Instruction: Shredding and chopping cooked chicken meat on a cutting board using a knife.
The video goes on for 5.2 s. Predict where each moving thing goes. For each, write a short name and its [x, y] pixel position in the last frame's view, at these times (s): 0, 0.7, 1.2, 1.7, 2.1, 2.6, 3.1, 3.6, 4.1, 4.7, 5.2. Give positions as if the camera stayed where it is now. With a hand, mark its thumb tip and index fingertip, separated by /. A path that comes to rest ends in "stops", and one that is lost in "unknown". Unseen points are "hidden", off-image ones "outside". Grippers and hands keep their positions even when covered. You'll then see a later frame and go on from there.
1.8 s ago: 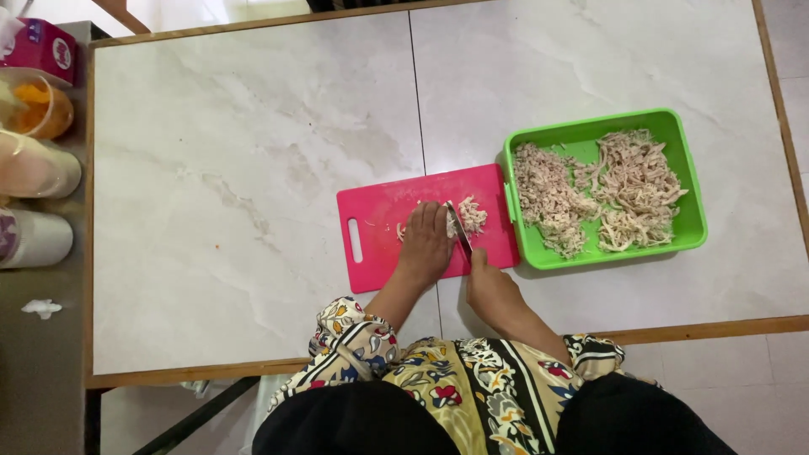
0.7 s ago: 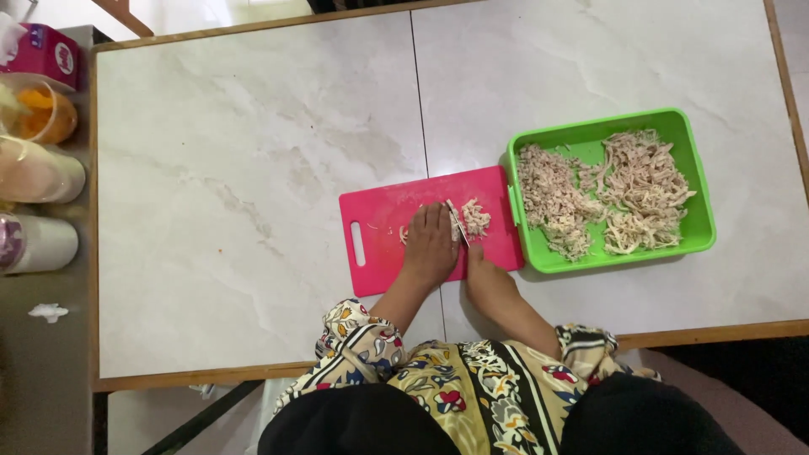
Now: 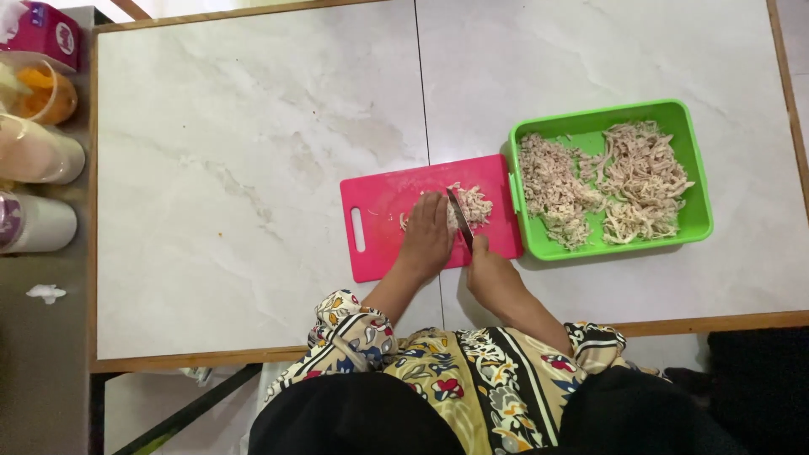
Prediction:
small kitchen knife: [463, 224] [455, 209] [465, 217] [458, 223] [454, 214] [464, 220] [457, 226] [453, 216] [455, 225] [457, 218] [450, 232]
left hand: [453, 231]/[445, 199] [456, 230]/[446, 198] [456, 236]/[443, 202] [455, 224]/[444, 203] [454, 224]/[445, 203] [453, 235]/[441, 202] [452, 233]/[442, 204] [453, 230]/[445, 207] [453, 233]/[443, 206] [453, 233]/[441, 207] [448, 236]/[439, 214]
right hand: [475, 266]/[479, 249] [468, 255]/[467, 236] [476, 258]/[480, 238] [468, 264]/[473, 243] [468, 260]/[470, 238] [478, 262]/[480, 244] [472, 268]/[475, 248] [465, 259]/[467, 243] [471, 270]/[472, 249] [465, 262]/[469, 244] [465, 272]/[467, 255]

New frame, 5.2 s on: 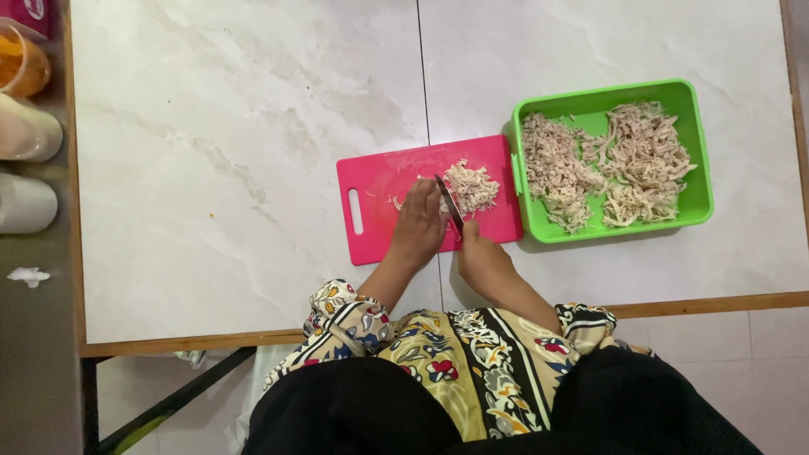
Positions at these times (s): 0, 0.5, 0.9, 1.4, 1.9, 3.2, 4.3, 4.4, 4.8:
small kitchen knife: [453, 210] [450, 203] [449, 196] [457, 200] [443, 197] [452, 204] [446, 200] [450, 206] [452, 205]

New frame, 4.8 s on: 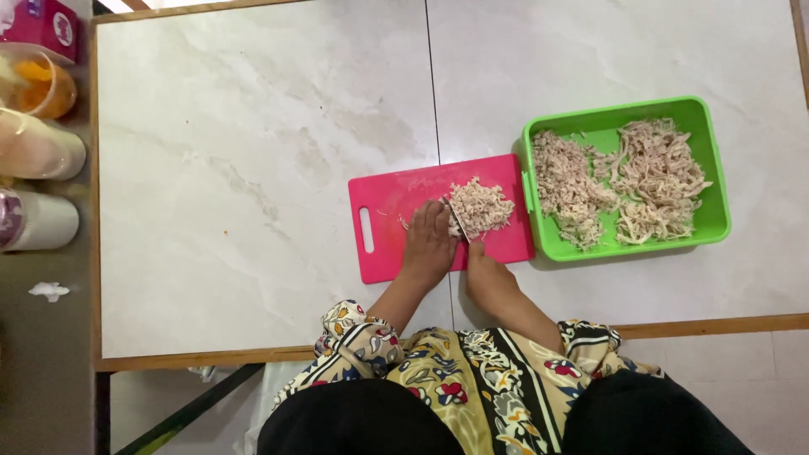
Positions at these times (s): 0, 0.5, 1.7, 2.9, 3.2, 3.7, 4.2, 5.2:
small kitchen knife: [460, 226] [460, 225] [449, 219] [451, 233] [445, 225] [447, 226] [448, 229] [442, 224]
left hand: [456, 237]/[448, 212] [454, 233]/[447, 211] [452, 233]/[445, 218] [448, 236]/[441, 221] stops
right hand: [477, 273]/[477, 254] [474, 275]/[475, 254] [467, 266]/[467, 247] [472, 280]/[471, 261] [464, 270]/[465, 254] [468, 275]/[468, 256] [468, 275]/[468, 257] [460, 268]/[460, 250]

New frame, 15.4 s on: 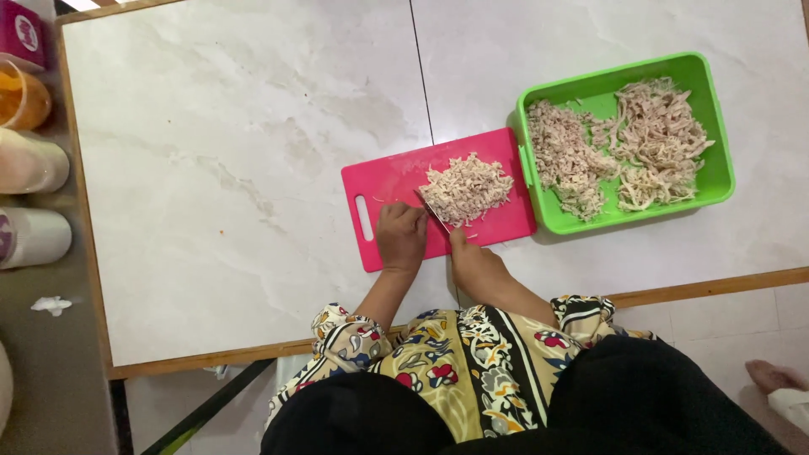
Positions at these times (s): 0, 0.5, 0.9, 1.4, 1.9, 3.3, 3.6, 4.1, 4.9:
left hand: [424, 215]/[423, 215] [425, 214]/[424, 214] [425, 216]/[424, 213] [422, 216]/[422, 214] [424, 212]/[423, 214] [425, 215]/[422, 214] [426, 213]/[424, 214] [427, 215]/[426, 212] [438, 208]/[439, 201]

